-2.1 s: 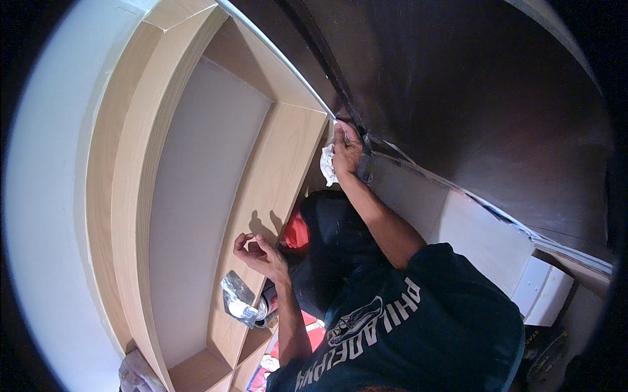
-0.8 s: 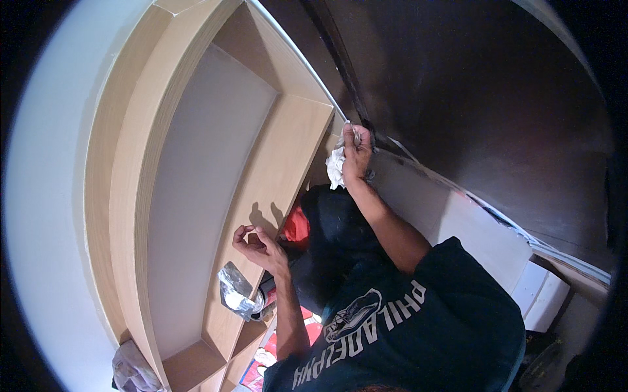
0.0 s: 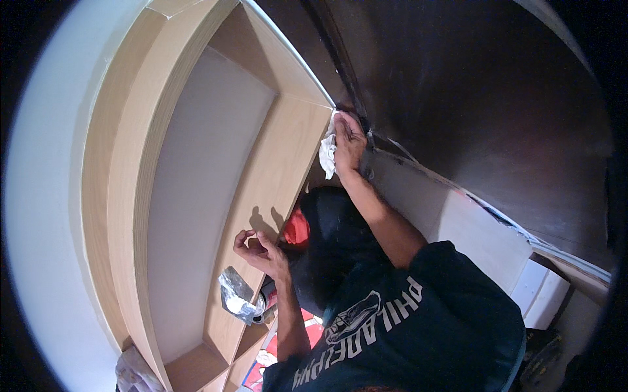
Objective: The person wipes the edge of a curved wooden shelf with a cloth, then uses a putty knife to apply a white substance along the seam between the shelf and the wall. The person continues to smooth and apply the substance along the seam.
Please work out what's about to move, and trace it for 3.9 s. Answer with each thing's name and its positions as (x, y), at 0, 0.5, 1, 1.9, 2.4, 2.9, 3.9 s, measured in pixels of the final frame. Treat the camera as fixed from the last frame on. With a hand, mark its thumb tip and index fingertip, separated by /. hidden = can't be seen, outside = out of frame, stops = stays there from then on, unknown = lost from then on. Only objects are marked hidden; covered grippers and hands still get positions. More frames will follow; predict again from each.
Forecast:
left hand: (259, 231)/(246, 231) (259, 231)/(246, 231) (259, 231)/(246, 231) (258, 231)/(247, 232) (259, 231)/(247, 231) (259, 232)/(246, 233) (266, 221)/(267, 226)

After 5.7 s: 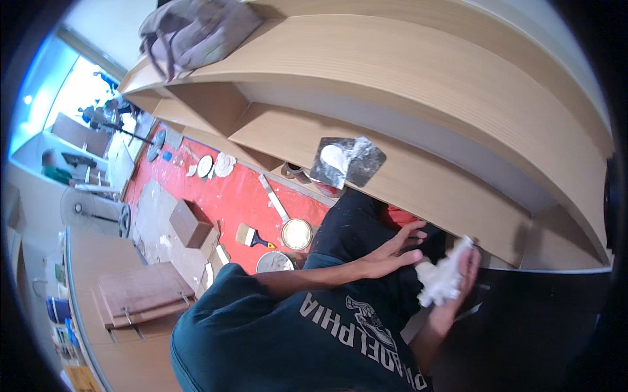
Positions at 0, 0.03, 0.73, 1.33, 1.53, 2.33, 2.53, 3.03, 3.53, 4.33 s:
white cloth rag: (443, 275) (432, 265) (270, 134) (278, 134) stops
flat metal putty scraper: (366, 162) (366, 162) (368, 161) (452, 212) (456, 234) (495, 270) stops
left hand: (419, 249)/(424, 229) (414, 248)/(420, 226) (280, 150)/(266, 151) (296, 178)/(299, 177) (378, 184)/(383, 187) (481, 268)/(501, 250) (482, 267)/(502, 247) stops
right hand: (467, 252)/(463, 245) (454, 243)/(450, 238) (368, 178)/(386, 143) (453, 220)/(454, 211) (457, 246)/(462, 237) (493, 277)/(494, 271) (496, 277)/(496, 271) (494, 276)/(494, 271) (497, 273)/(496, 267) (498, 269)/(496, 262)

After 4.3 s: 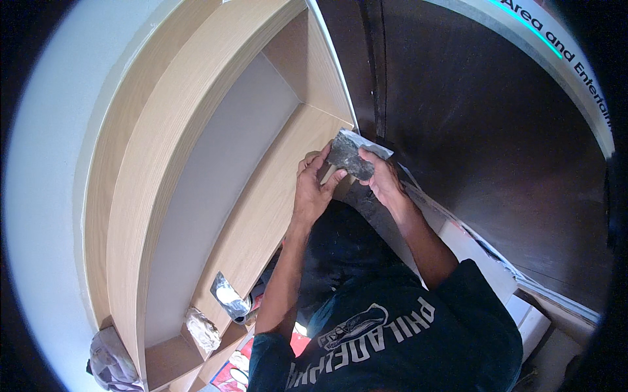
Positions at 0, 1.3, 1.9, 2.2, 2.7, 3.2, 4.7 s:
flat metal putty scraper: (356, 154) (354, 150) (355, 149) (353, 147) (355, 148) (380, 201) (353, 149)
left hand: (347, 173)/(330, 144) (343, 171)/(329, 145) (345, 169)/(330, 146) (343, 165)/(329, 142) (340, 167)/(329, 143) (346, 143)/(345, 127) (329, 217)/(307, 187)
right hand: (362, 147)/(357, 146) (357, 143)/(354, 143) (359, 143)/(355, 141) (356, 139)/(353, 137) (359, 142)/(357, 141) (386, 198)/(383, 192) (361, 146)/(357, 144)

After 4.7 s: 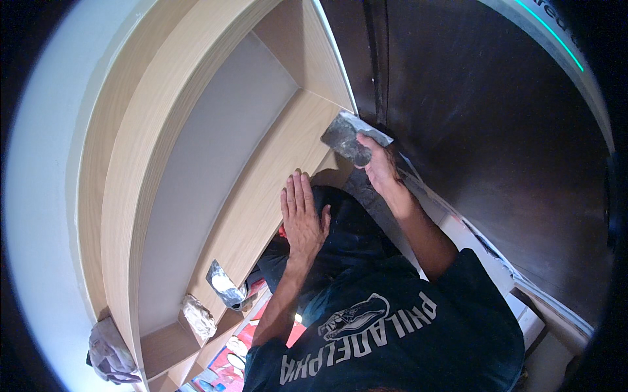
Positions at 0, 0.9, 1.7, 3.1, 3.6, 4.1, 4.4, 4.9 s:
flat metal putty scraper: (352, 138) (354, 141) (398, 195) (350, 149) (349, 145) stops
left hand: (326, 207)/(303, 176) (329, 207)/(302, 178) (349, 134)/(336, 122) (300, 140)/(290, 145) stops
right hand: (360, 135)/(357, 132) (362, 133)/(359, 131) (406, 198)/(409, 188) (349, 142)/(349, 137) (349, 142)/(349, 137) (350, 139)/(351, 132) stops

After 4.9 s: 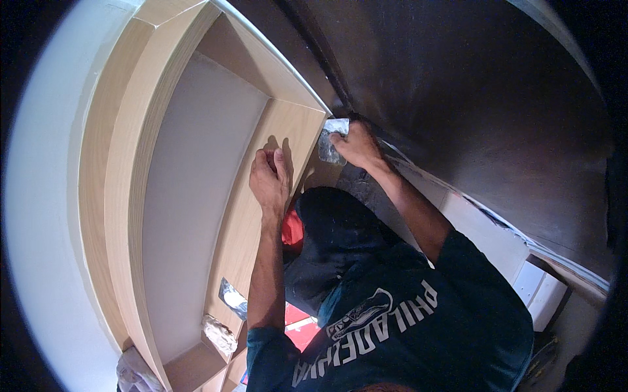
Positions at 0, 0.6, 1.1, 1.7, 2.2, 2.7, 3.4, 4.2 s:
flat metal putty scraper: (333, 140) (332, 139) (332, 140) (334, 137) (334, 137) (372, 176) (365, 166) (378, 181)
left hand: (279, 149)/(271, 155) (279, 148)/(273, 154) (280, 148)/(273, 153) (278, 149)/(272, 155) (276, 157)/(273, 155) (330, 129)/(330, 124) (331, 121)/(332, 122) (334, 116)/(342, 120)
right hand: (331, 134)/(332, 131) (331, 133)/(335, 133) (332, 133)/(339, 135) (334, 133)/(338, 130) (336, 135)/(336, 131) (372, 170)/(372, 164) (363, 167)/(367, 152) (378, 181)/(385, 167)

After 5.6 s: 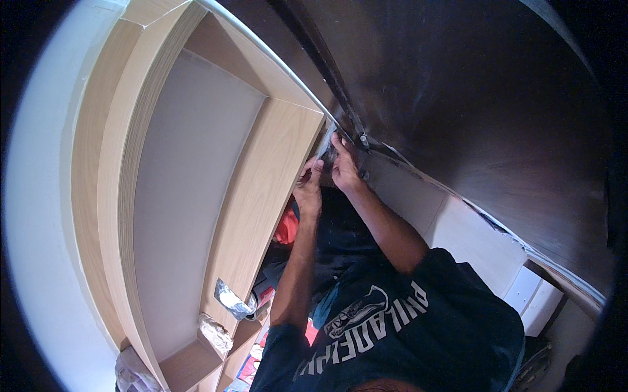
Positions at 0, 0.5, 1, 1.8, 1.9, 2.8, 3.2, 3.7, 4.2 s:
flat metal putty scraper: (327, 147) (329, 147) (327, 145) (328, 145) (327, 145) (327, 145) (328, 146) (329, 194) (315, 225)
left hand: (321, 163)/(318, 158) (319, 163)/(315, 158) (318, 163)/(313, 157) (319, 162)/(315, 158) (318, 162)/(315, 157) (320, 164)/(317, 159) (320, 163)/(316, 158) (312, 211)/(316, 208) (302, 241)/(306, 237)
right hand: (337, 136)/(336, 134) (335, 134)/(339, 126) (335, 131)/(339, 124) (335, 131)/(339, 124) (335, 131)/(339, 123) (336, 130)/(337, 122) (336, 128)/(336, 121) (333, 134)/(335, 126) (328, 120)/(330, 115)

